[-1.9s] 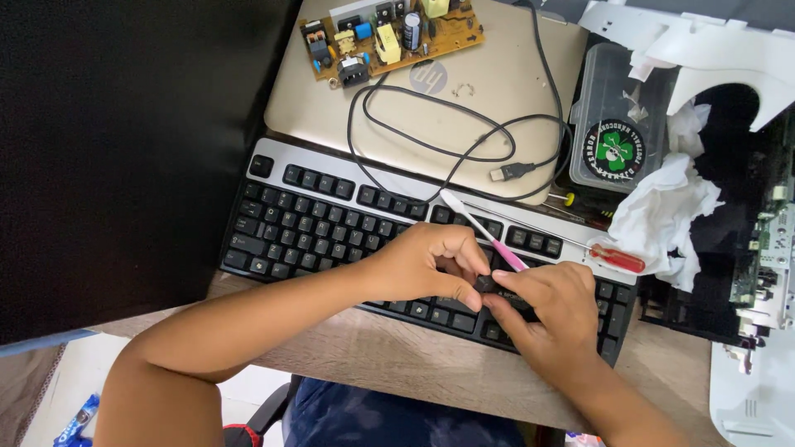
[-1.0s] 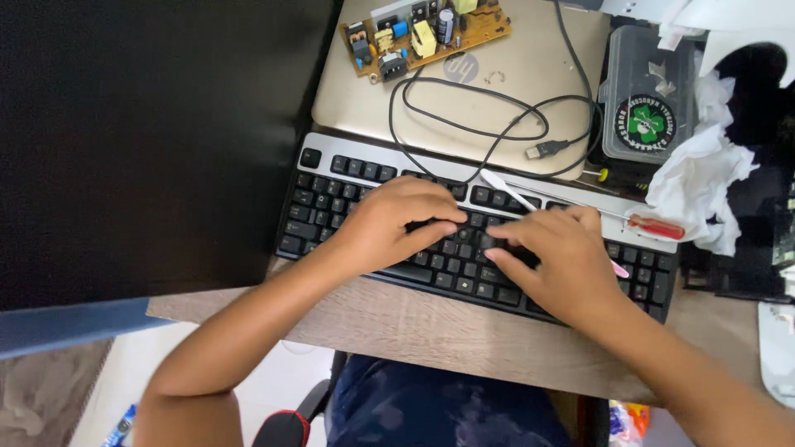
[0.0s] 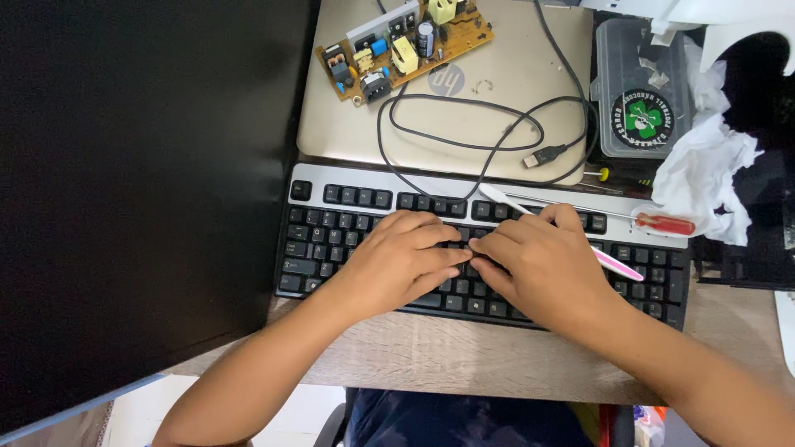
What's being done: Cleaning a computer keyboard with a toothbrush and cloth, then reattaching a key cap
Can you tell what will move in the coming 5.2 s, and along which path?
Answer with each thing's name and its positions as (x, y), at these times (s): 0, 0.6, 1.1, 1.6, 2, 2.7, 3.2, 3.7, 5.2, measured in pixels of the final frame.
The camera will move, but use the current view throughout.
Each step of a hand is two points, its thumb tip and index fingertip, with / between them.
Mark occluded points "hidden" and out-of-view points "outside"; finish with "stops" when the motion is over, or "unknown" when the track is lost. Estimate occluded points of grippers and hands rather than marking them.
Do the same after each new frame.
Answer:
red-handled screwdriver: (631, 217) (631, 217) (631, 217) (583, 212) (581, 211) (590, 214) (613, 198) (555, 265) (490, 289)
left hand: (455, 271)/(462, 259) (457, 270)/(462, 257) (464, 273)/(466, 253) (436, 250)/(446, 237) (431, 243)/(432, 238) (430, 241)/(432, 236) (422, 225)/(429, 220) (480, 324)/(453, 259) (444, 273)/(450, 239)
right hand: (478, 258)/(481, 251) (475, 254)/(480, 250) (493, 262)/(479, 247) (596, 227)/(586, 211) (592, 217)/(581, 211) (595, 223)/(584, 210) (623, 216)/(615, 210) (605, 291)/(562, 260) (550, 340)/(493, 285)

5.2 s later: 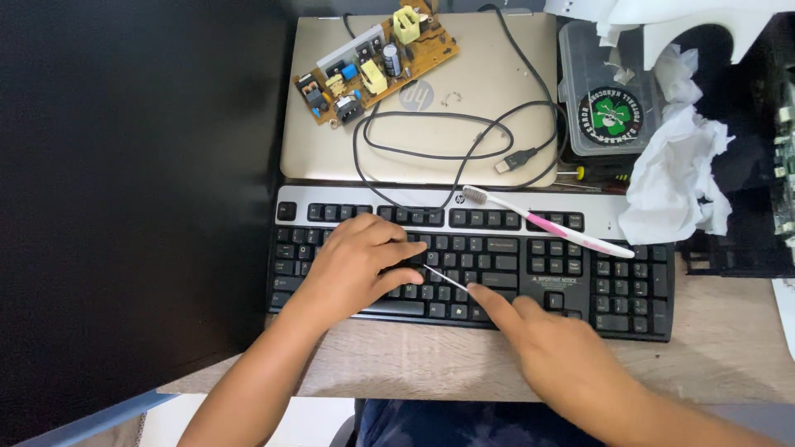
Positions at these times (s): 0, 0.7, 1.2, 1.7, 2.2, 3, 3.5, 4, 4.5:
pink and white toothbrush: (548, 225) (548, 225) (548, 225) (548, 225) (548, 225) (548, 225) (541, 226) (492, 263) (492, 271)
red-handled screwdriver: (472, 292) (494, 295) (498, 292) (499, 297) (507, 290) (600, 197) (617, 200) stops
black key cap: (419, 260) (420, 259) (419, 256) (419, 252) (418, 249) (384, 217) stops
left hand: (420, 279)/(424, 246) (425, 271)/(427, 243) (428, 267)/(427, 251) (427, 269)/(426, 248) (422, 260)/(422, 242) (393, 228)/(391, 201) stops
right hand: (529, 339)/(474, 288) (497, 307)/(456, 269) (480, 285)/(461, 279) (486, 293)/(459, 277) (487, 289)/(468, 270) (573, 221)/(568, 216) (551, 239)/(551, 228) (524, 276)/(497, 251) (513, 282)/(512, 275)

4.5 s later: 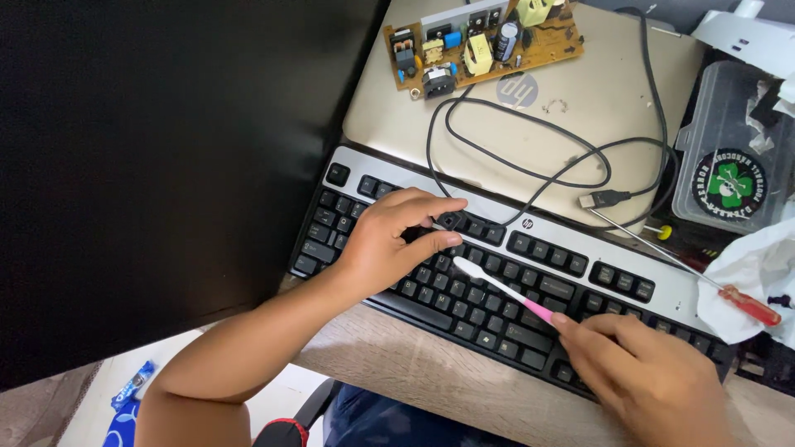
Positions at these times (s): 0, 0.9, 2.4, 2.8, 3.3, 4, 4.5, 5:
pink and white toothbrush: (539, 310) (525, 322) (521, 318) (521, 320) (524, 322) (521, 312) (523, 319) (528, 318)
right hand: (565, 335)/(567, 328) (562, 367)/(544, 336) (566, 361)/(540, 325) (552, 354)/(537, 327) (560, 360)/(540, 327) (555, 351)/(539, 323) (560, 357)/(541, 322) (566, 352)/(551, 322)

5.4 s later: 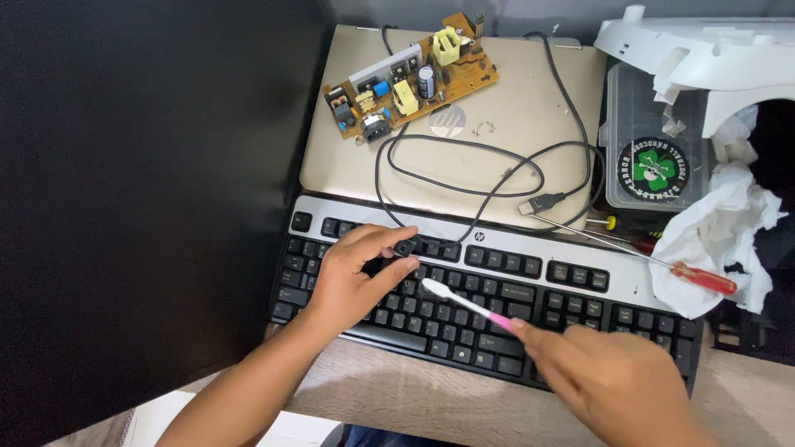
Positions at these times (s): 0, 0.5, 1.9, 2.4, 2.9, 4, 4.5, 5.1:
right hand: (533, 350)/(519, 325) (525, 363)/(502, 335) (533, 352)/(509, 321) (537, 350)/(511, 320) (551, 343)/(531, 314) (530, 362)/(504, 332) (540, 359)/(517, 328) (536, 356)/(520, 332)

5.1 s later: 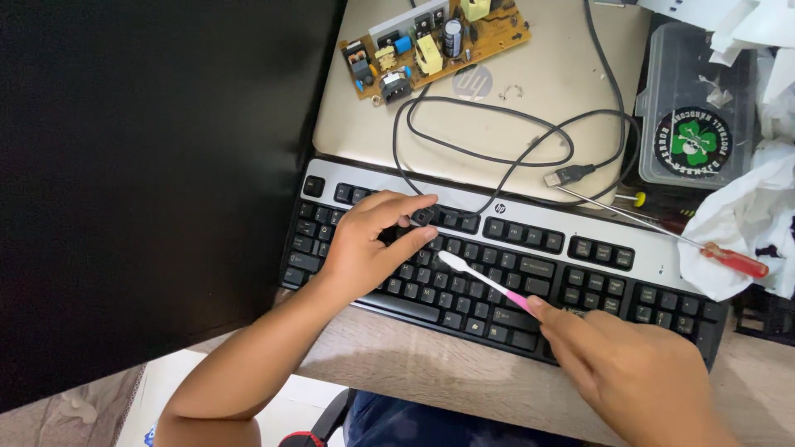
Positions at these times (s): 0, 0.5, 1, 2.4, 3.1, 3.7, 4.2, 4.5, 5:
pink and white toothbrush: (519, 300) (537, 299) (513, 306) (521, 292) (507, 297) (512, 301) (511, 304) (516, 297) (514, 312)
right hand: (552, 331)/(537, 306) (577, 338)/(554, 300) (543, 342)/(526, 309) (555, 318)/(532, 290) (533, 324)/(517, 296) (544, 326)/(525, 302) (544, 334)/(522, 307) (546, 319)/(530, 295) (551, 355)/(528, 315)

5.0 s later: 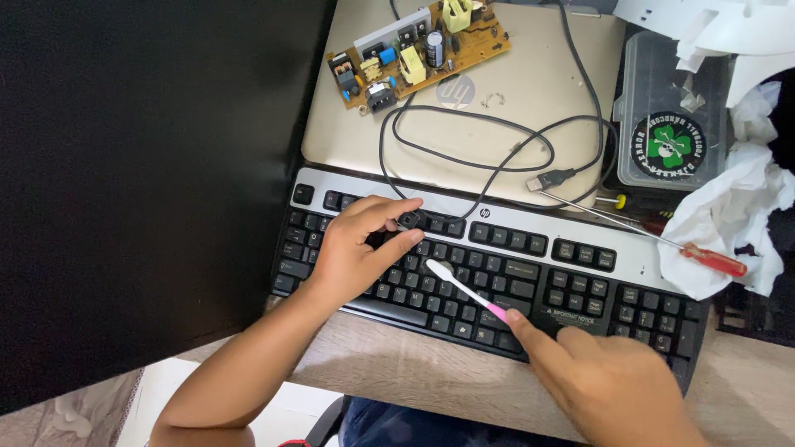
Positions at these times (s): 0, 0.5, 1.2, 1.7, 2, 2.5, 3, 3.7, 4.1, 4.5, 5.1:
pink and white toothbrush: (499, 313) (483, 318) (513, 300) (609, 248) (591, 266) (578, 274) (584, 265) (582, 271) (581, 264) (592, 256) (587, 264)
black key cap: (409, 220) (411, 222) (410, 224) (503, 231) (510, 210) (504, 211) stops
left hand: (417, 234)/(419, 203) (419, 236)/(422, 206) (418, 238)/(422, 207) (508, 251)/(520, 203) (505, 227)/(513, 196) (505, 228)/(512, 196) (502, 225)/(505, 200) (497, 214)/(503, 195) (502, 219)/(506, 190) (501, 217)/(512, 192) (496, 210)/(502, 194)
right hand: (537, 354)/(513, 315) (544, 369)/(498, 318) (547, 338)/(524, 296) (622, 282)/(614, 243) (607, 298)/(598, 252) (588, 301)/(578, 261) (593, 291)/(587, 253) (592, 299)/(580, 259) (592, 288)/(582, 251) (599, 287)/(593, 246) (598, 291)/(585, 251)

